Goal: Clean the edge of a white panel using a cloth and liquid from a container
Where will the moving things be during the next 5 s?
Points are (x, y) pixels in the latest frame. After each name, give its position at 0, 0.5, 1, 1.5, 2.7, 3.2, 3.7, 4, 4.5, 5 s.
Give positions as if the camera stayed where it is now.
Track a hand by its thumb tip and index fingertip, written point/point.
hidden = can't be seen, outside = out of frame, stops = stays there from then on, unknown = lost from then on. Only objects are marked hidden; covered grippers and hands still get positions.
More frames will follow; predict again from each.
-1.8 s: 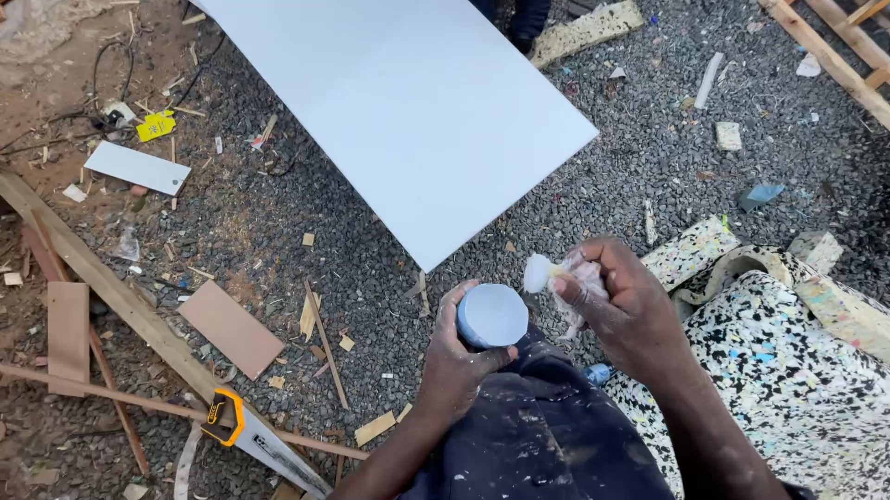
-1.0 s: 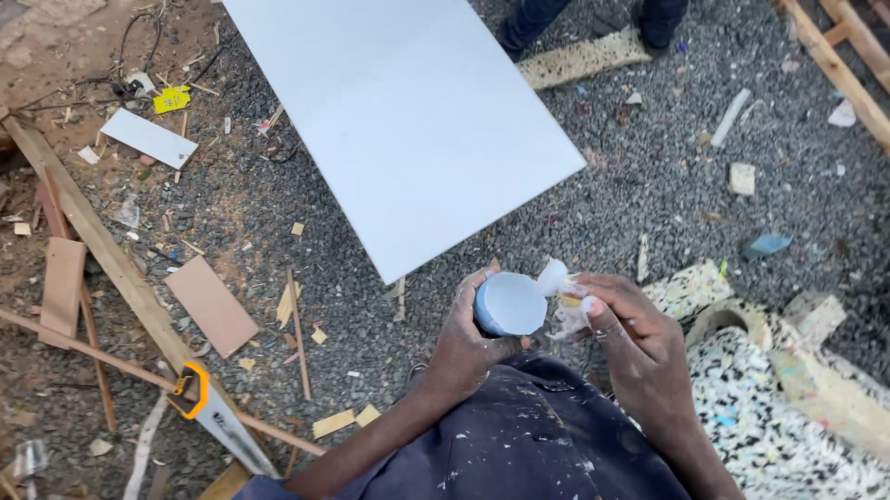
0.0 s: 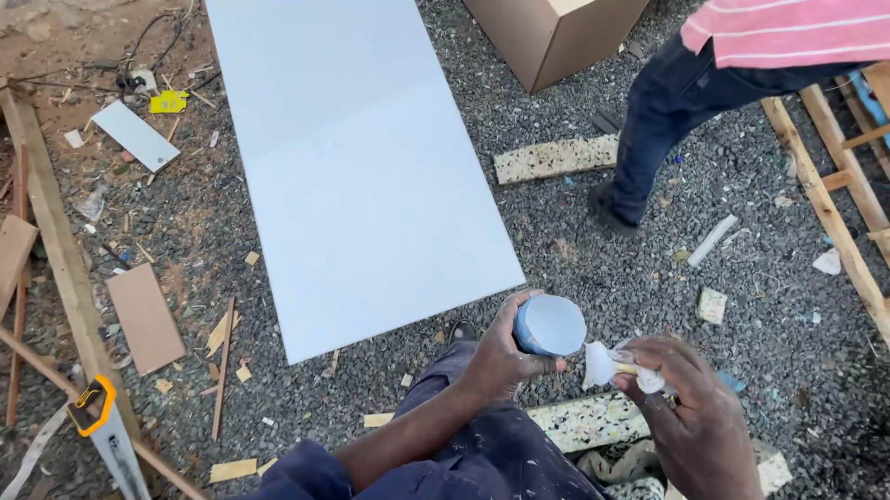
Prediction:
blue plastic cup: (549, 326) (592, 203) (661, 190) (709, 227) (716, 234) (736, 228) (725, 220) (660, 245) (502, 223) (495, 231)
white cloth wad: (617, 368) (659, 207) (729, 176) (702, 213) (761, 211) (765, 209) (764, 222) (692, 187) (551, 237) (530, 255)
left hand: (566, 366)/(542, 295) (613, 231)/(576, 180) (705, 204)/(624, 177) (772, 232)/(664, 209) (762, 243)/(681, 223) (768, 241)/(692, 210) (764, 230)/(687, 200) (702, 244)/(619, 241) (529, 224)/(478, 221) (518, 234)/(477, 227)
right hand: (619, 379)/(619, 356) (674, 219)/(658, 209) (739, 186)/(715, 173) (730, 192)/(695, 208) (767, 220)/(730, 215) (764, 193)/(742, 215) (754, 198)/(740, 221) (701, 176)/(665, 186) (552, 239)/(549, 229) (533, 261)/(527, 248)

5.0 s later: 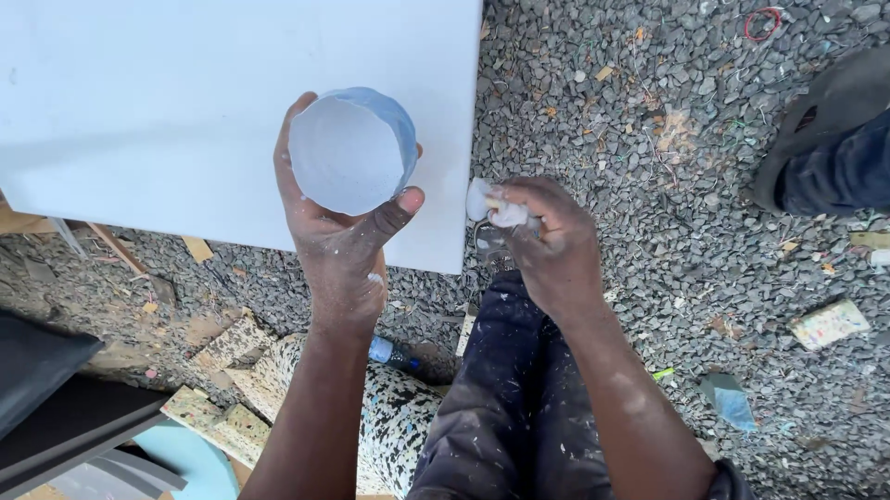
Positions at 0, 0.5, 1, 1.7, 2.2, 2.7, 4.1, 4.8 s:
blue plastic cup: (352, 151) (340, 116) (336, 119) outside outside outside outside outside
white cloth wad: (495, 210) (498, 197) (481, 312) outside (502, 210) outside outside outside
left hand: (419, 197)/(306, 108) (397, 164)/(297, 78) (406, 147)/(287, 69) outside outside outside outside outside
right hand: (495, 224)/(495, 189) (489, 208)/(494, 178) (482, 324)/(478, 296) outside (530, 218)/(496, 197) outside outside outside

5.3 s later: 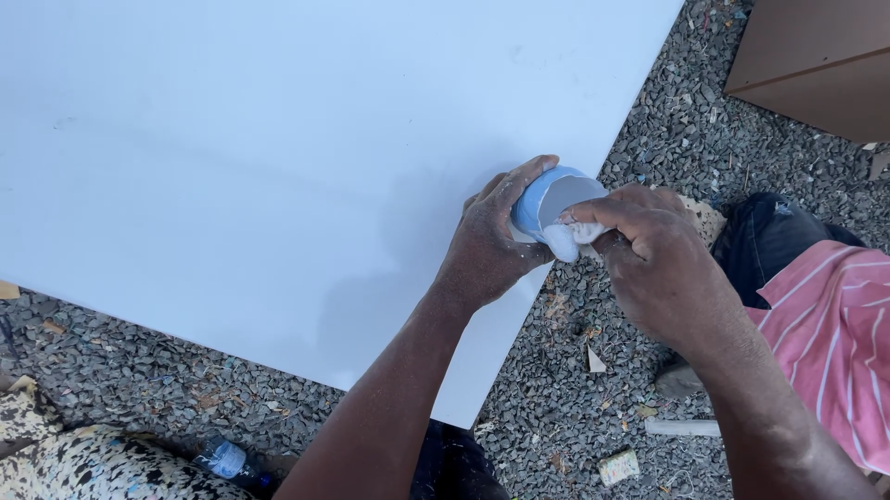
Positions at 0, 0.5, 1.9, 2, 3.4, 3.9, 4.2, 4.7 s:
blue plastic cup: (556, 203) (550, 205) (549, 203) (543, 198) (623, 44) (618, 46) outside outside
white cloth wad: (572, 236) (565, 228) (639, 256) (637, 255) (524, 338) (579, 224) (637, 108) (646, 114)
left hand: (572, 257)/(554, 164) (572, 252)/(555, 165) (572, 256)/(537, 162) (569, 251)/(527, 154) (639, 100)/(606, 3) (642, 99)/(598, 4) outside outside
right hand: (597, 238)/(566, 221) (600, 230)/(554, 205) (653, 260)/(633, 237) (642, 265)/(637, 245) (524, 351)/(515, 330) (584, 214)/(566, 213) (641, 98)/(625, 98) (644, 114)/(632, 111)

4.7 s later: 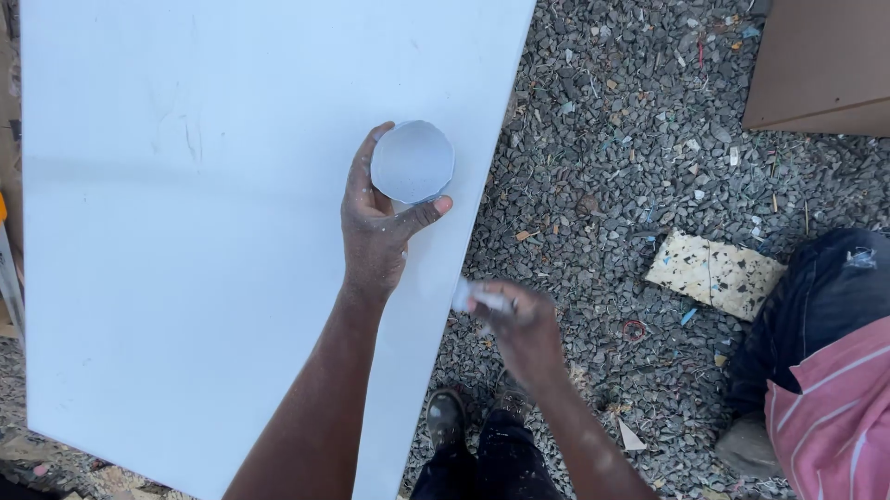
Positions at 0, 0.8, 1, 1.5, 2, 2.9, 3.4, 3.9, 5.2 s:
blue plastic cup: (413, 162) (433, 88) outside outside outside outside outside outside outside
white cloth wad: (477, 299) (563, 6) (521, 139) outside (542, 119) outside outside outside outside
left hand: (451, 198)/(384, 124) (469, 123)/(407, 55) (487, 12)/outside outside outside outside outside outside outside
right hand: (468, 305)/(468, 294) outside (509, 137)/(509, 138) outside (547, 120)/(533, 118) outside outside outside outside

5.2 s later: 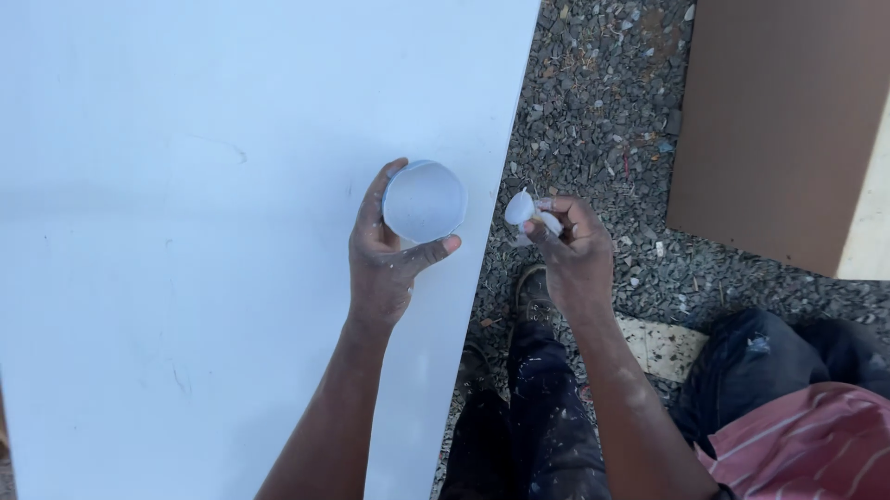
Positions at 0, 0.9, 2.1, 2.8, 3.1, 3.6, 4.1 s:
blue plastic cup: (424, 201) (444, 71) outside outside outside outside outside
white cloth wad: (530, 215) (491, 313) (531, 154) outside (569, 19) outside outside
left hand: (462, 240)/(402, 165) (485, 115)/(413, 38) outside outside outside outside outside
right hand: (532, 220)/(544, 209) (498, 324)/(484, 303) (535, 159)/(527, 160) outside (579, 32)/(559, 12) outside outside

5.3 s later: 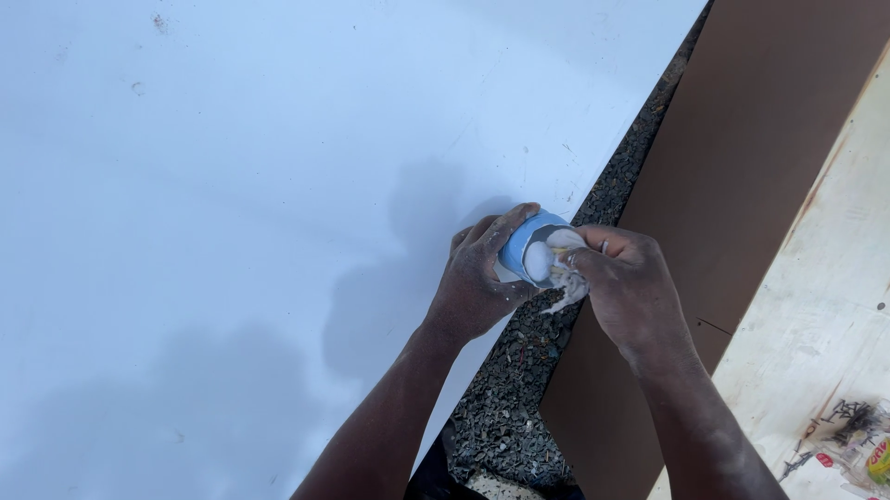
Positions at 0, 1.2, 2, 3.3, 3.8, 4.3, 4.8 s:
blue plastic cup: (535, 247) (636, 50) (626, 53) (604, 74) (617, 66) outside outside
white cloth wad: (558, 264) (568, 258) (562, 269) (690, 60) (666, 146) outside outside
left hand: (552, 286)/(537, 202) (651, 106)/(623, 11) (657, 99)/(608, 10) (643, 114)/(577, 41) (649, 103)/(592, 30) (757, 33)/outside (768, 31)/outside
right hand: (567, 254)/(554, 239) (568, 264)/(562, 254) (569, 277)/(556, 262) (698, 48)/(678, 60) (677, 143)/(644, 136) (857, 16)/outside (800, 0)/outside

